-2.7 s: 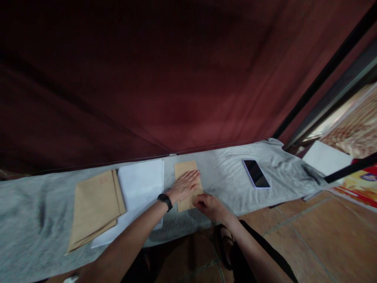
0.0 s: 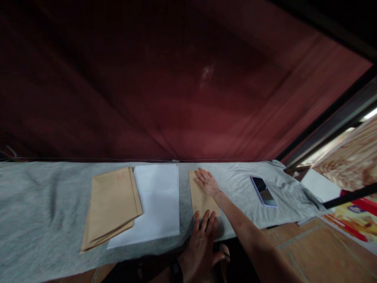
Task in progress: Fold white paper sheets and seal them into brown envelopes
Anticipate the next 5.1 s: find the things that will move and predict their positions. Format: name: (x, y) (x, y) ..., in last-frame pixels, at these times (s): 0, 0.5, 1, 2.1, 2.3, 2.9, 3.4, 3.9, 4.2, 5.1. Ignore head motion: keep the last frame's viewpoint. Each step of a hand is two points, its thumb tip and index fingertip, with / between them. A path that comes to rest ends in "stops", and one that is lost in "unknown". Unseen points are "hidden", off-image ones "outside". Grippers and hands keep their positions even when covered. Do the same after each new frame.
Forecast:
brown envelope: (203, 193) (203, 193) (203, 193) (203, 193) (203, 193) (203, 193) (203, 188) (204, 188) (214, 188) (216, 196)
left hand: (226, 260)/(220, 220) (225, 253)/(220, 221) (214, 246)/(219, 222) (215, 247)/(217, 223) (213, 247)/(215, 223) (214, 239)/(212, 220) (205, 216)/(208, 211) (204, 207)/(206, 199) (204, 207)/(205, 198) (207, 180)/(205, 173)
right hand: (197, 181)/(195, 173) (207, 200)/(203, 190) (212, 211)/(207, 198) (215, 204)/(213, 191) (216, 204)/(213, 192) (217, 202)/(215, 202) (215, 204)/(215, 200) (215, 207)/(213, 200) (230, 202)/(226, 198) (229, 203)/(232, 205)

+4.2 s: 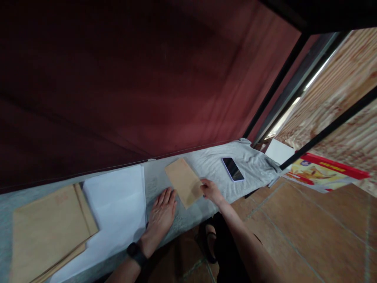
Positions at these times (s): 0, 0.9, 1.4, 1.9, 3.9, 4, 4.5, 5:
brown envelope: (184, 181) (186, 188) (209, 169) stops
left hand: (174, 202)/(176, 193) (177, 174)/(175, 167) (182, 193)/(181, 185) (182, 197)/(182, 188) (183, 210)/(187, 199) stops
right hand: (200, 190)/(197, 187) (199, 192)/(202, 192) (222, 179)/(220, 179) (224, 177)/(224, 178) (240, 169)/(238, 168) (240, 173)/(238, 171) stops

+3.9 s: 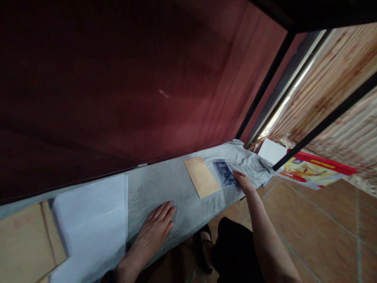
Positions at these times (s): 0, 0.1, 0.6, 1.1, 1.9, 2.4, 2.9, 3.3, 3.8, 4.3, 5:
left hand: (171, 224)/(176, 210) (170, 224)/(176, 210) (170, 224)/(176, 210) (170, 224)/(176, 211) (169, 224)/(175, 211) (168, 224)/(175, 211) (169, 223)/(176, 209) (170, 222)/(177, 209) (171, 222)/(176, 209) (171, 223)/(176, 210) (158, 216)/(159, 202)
right hand: (232, 173)/(230, 172) (232, 177)/(230, 175) (229, 179)/(230, 175) (231, 176)/(232, 174) (219, 176)/(229, 169) (219, 176)/(229, 168) (219, 176)/(229, 169) (218, 176)/(228, 168) (218, 176)/(228, 168) (220, 176)/(229, 169) (188, 191)/(188, 180)

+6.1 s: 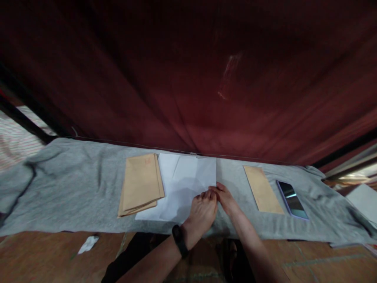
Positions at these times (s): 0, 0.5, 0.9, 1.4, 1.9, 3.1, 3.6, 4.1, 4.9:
white paper sheet: (191, 186) (222, 188) stops
left hand: (214, 200)/(215, 196) (217, 205)/(218, 192) (222, 200)/(223, 188) (226, 196)/(225, 183) (225, 198)/(221, 184) (216, 177)/(216, 168) (233, 174)/(233, 167) (220, 185)/(220, 174) (216, 221)/(219, 202)
right hand: (209, 186)/(209, 188) (236, 187)/(234, 187) (239, 186)/(241, 178) (226, 186)/(226, 177) (231, 190)/(233, 180) (226, 191)/(226, 181) (225, 190)/(225, 182) (226, 190)/(226, 180) (229, 200)/(229, 187)

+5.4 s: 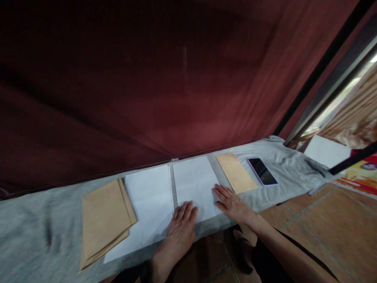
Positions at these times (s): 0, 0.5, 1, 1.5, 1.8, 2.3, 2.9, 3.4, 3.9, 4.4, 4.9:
white paper sheet: (197, 187) (197, 189) (199, 188) (199, 186) (199, 181) (210, 167) (200, 192) stops
left hand: (188, 229)/(198, 211) (190, 216)/(193, 221) (186, 212)/(189, 210) (184, 196)/(182, 203) (187, 191)/(186, 192) (188, 188)/(187, 191) (180, 191)/(180, 188) (180, 191)/(176, 181) (180, 189)/(180, 181) (193, 200)/(191, 186) (201, 228)/(202, 206)
right hand: (218, 204)/(213, 191) (226, 210)/(217, 199) (225, 195)/(222, 198) (221, 181)/(224, 187) (220, 174)/(222, 181) (244, 157)/(239, 157) (220, 181)/(219, 170) (207, 197)/(204, 185) (205, 199)/(202, 186) (206, 200)/(203, 188) (214, 199)/(210, 187)

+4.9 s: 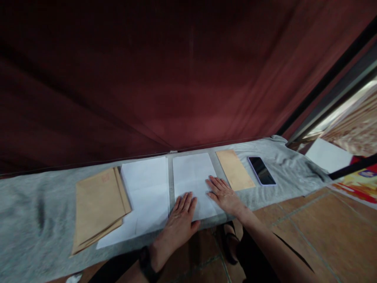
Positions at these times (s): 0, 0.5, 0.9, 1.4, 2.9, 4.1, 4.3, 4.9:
white paper sheet: (195, 185) (196, 183) (195, 183) (193, 179) (190, 172) stops
left hand: (195, 222)/(197, 201) (183, 208)/(189, 206) (184, 204)/(186, 200) (179, 186)/(179, 187) (175, 176)/(173, 170) (192, 180)/(190, 170) (192, 182)/(187, 170) (191, 182)/(185, 171)
right hand: (210, 195)/(206, 182) (226, 215)/(214, 195) (220, 193)/(219, 195) (215, 176)/(216, 181) (207, 164)/(209, 164) (193, 174)/(191, 165) (197, 171)/(197, 162) (211, 170)/(211, 169)

